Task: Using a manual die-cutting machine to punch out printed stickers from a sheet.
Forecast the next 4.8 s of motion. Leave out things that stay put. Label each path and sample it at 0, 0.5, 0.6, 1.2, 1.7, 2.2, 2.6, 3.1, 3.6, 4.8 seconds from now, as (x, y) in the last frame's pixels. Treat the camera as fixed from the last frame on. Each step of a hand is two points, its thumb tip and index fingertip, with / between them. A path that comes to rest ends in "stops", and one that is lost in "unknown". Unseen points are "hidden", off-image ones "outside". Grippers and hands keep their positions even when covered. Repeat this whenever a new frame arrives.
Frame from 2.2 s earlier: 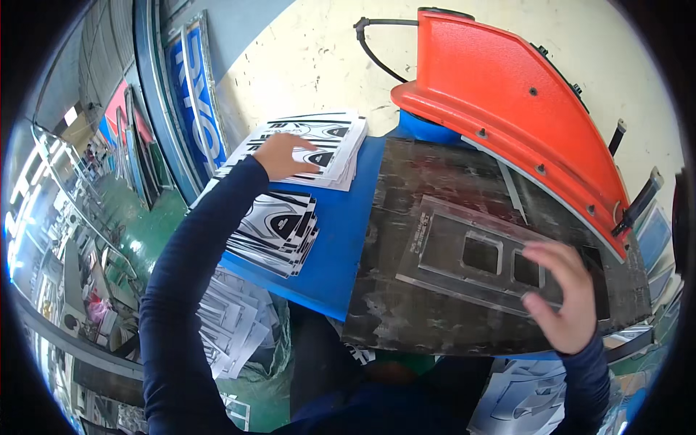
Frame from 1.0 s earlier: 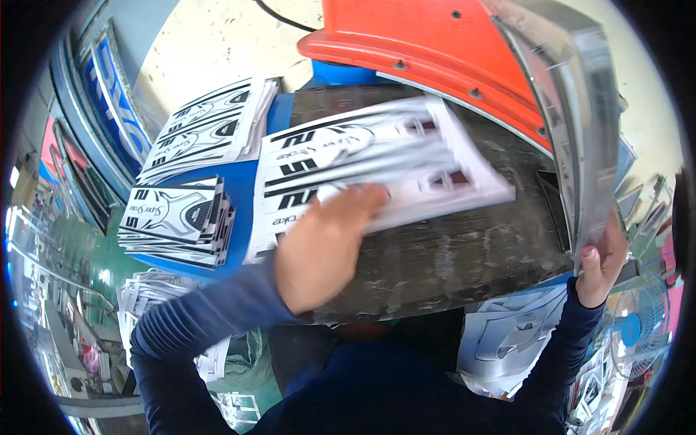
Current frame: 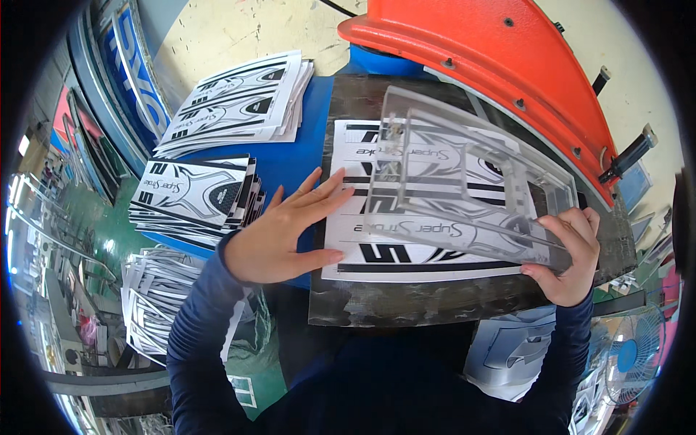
clear acrylic cutting die: (468, 179) (433, 218) (430, 221) (429, 226) (440, 237) (443, 236) (442, 235) (442, 235) (445, 235) (426, 231)
left hand: (342, 260)/(351, 193) (337, 302)/(329, 186) (331, 303)/(326, 192) unknown
right hand: (519, 273)/(548, 223) (484, 292)/(504, 243) (481, 294)/(501, 246) (476, 299)/(496, 250) (513, 292)/(549, 199) (507, 294)/(533, 206) (506, 295)/(534, 206) (505, 298)/(532, 207) (506, 295)/(532, 207) (517, 296)/(536, 211)

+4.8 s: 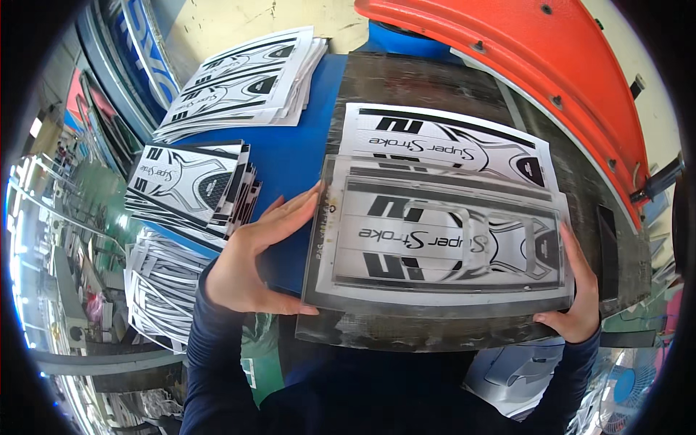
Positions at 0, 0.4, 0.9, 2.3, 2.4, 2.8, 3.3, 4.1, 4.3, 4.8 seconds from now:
red swing arm of the cutting press: (538, 60) (538, 60) (538, 60) (552, 217) (548, 176) (461, 168) (454, 166) (517, 136) (532, 107) (525, 55)
right hand: (530, 320)/(564, 226) (529, 319)/(565, 224) (662, 193)/(667, 180) unknown

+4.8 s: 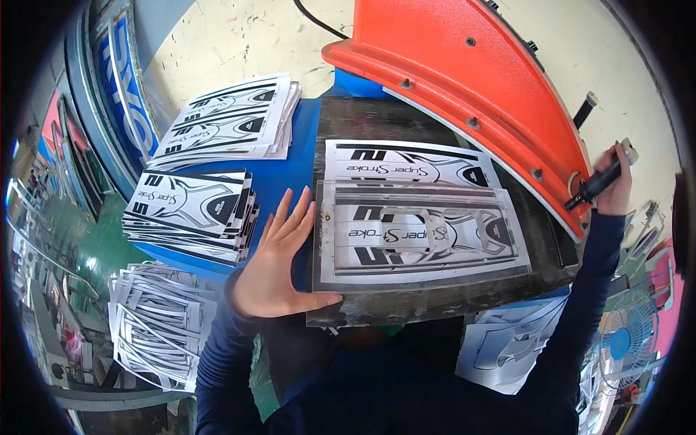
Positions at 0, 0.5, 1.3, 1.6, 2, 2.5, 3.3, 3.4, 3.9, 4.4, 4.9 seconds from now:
clear acrylic cutting die: (419, 234) (419, 234) (419, 205) (514, 146) (547, 147) (415, 190) (406, 202) (405, 202) (406, 205) (424, 208) (422, 209)
red swing arm of the cutting press: (468, 87) (477, 85) (485, 100) stops
white-bordered printed sticker sheet: (415, 207) (415, 207) (415, 207) (426, 207) (423, 236) (412, 254) stops
left hand: (334, 298)/(312, 203) (334, 300)/(317, 213) (329, 293)/(323, 215) (404, 236)/(389, 173) (416, 306)/(431, 230) (325, 261)/(294, 161) (332, 260)/(318, 178) (331, 260)/(317, 178) (323, 262)/(313, 180) (319, 259)/(299, 184) (317, 258)/(288, 186)
right hand: (617, 146)/(613, 151) (611, 141)/(610, 144) (471, 281)/(489, 237) (531, 257)/(528, 215) (567, 244)/(556, 210) (462, 247)/(475, 207) (455, 262)/(468, 217) (455, 263)/(468, 217) (469, 261)/(484, 190) (485, 265)/(501, 189) (484, 264)/(500, 187)

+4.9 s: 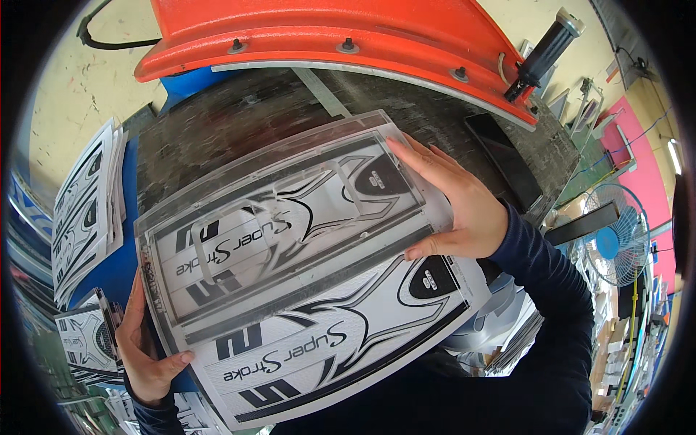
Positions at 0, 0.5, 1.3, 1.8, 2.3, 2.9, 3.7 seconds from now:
clear acrylic cutting die: (281, 234) (278, 233) (281, 234) (250, 247) (232, 248) (234, 249) (232, 291)
red swing arm of the cutting press: (343, 30) (343, 30) (343, 30) (343, 30) (343, 30) (343, 30) (343, 12)
left hand: (195, 358)/(141, 271) (194, 359)/(142, 270) (196, 358)/(142, 270) (208, 350)/(151, 266) (210, 349)/(148, 260) (210, 347)/(151, 264) (213, 344)/(115, 264)

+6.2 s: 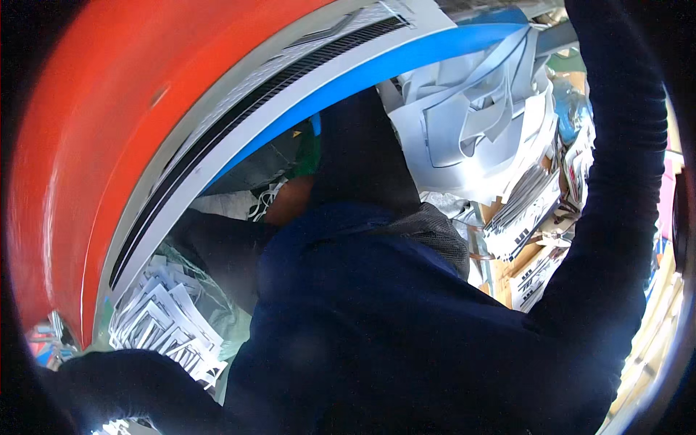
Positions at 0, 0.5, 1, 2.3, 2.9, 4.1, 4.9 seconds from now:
clear acrylic cutting die: (79, 97) (79, 97) (79, 97) (95, 61) hidden hidden hidden
red swing arm of the cutting press: (120, 109) (93, 33) hidden hidden hidden hidden hidden
white-bordered printed sticker sheet: (250, 109) (250, 109) (250, 109) (250, 109) (207, 65) (180, 67) (180, 67)

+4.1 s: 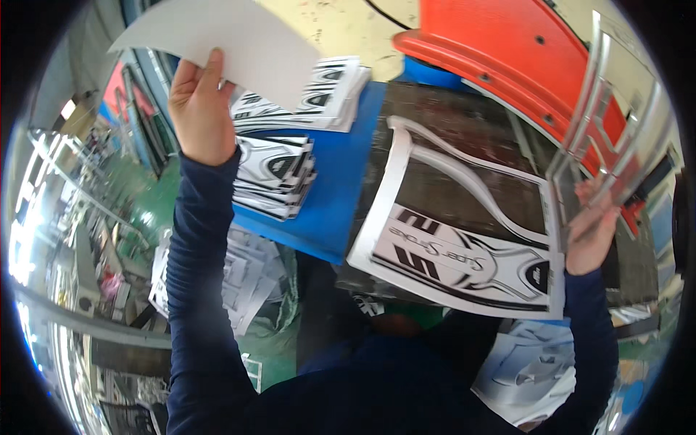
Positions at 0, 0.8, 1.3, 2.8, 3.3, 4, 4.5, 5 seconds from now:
clear acrylic cutting die: (604, 136) (601, 152) (586, 167) (596, 133) (612, 113) (486, 178) (501, 207) (501, 207)
white-bordered printed sticker sheet: (462, 217) (462, 217) (462, 217) (462, 217) (435, 239) (204, 286) stops
black-and-white SuperStroke sticker: (223, 46) (267, 156) (267, 156) hidden hidden hidden hidden hidden
black-and-white SuperStroke sticker: (462, 259) (463, 266) (485, 269) (232, 151) (221, 157) hidden hidden hidden
left hand: (212, 55)/(216, 38) (461, 307)/(480, 276) (447, 292)/(466, 286) (221, 176)/(218, 150) (329, 257)/(327, 242) (284, 344)/(286, 337) (345, 373)/(349, 371) (330, 395)/(333, 385)
right hand: (618, 213)/(594, 174) (617, 200)/(592, 166) (612, 199)/(582, 173) (611, 208)/(591, 170) (606, 224)/(609, 192) (546, 233)/(554, 203) (442, 353)/(447, 343) (402, 379)/(398, 373)

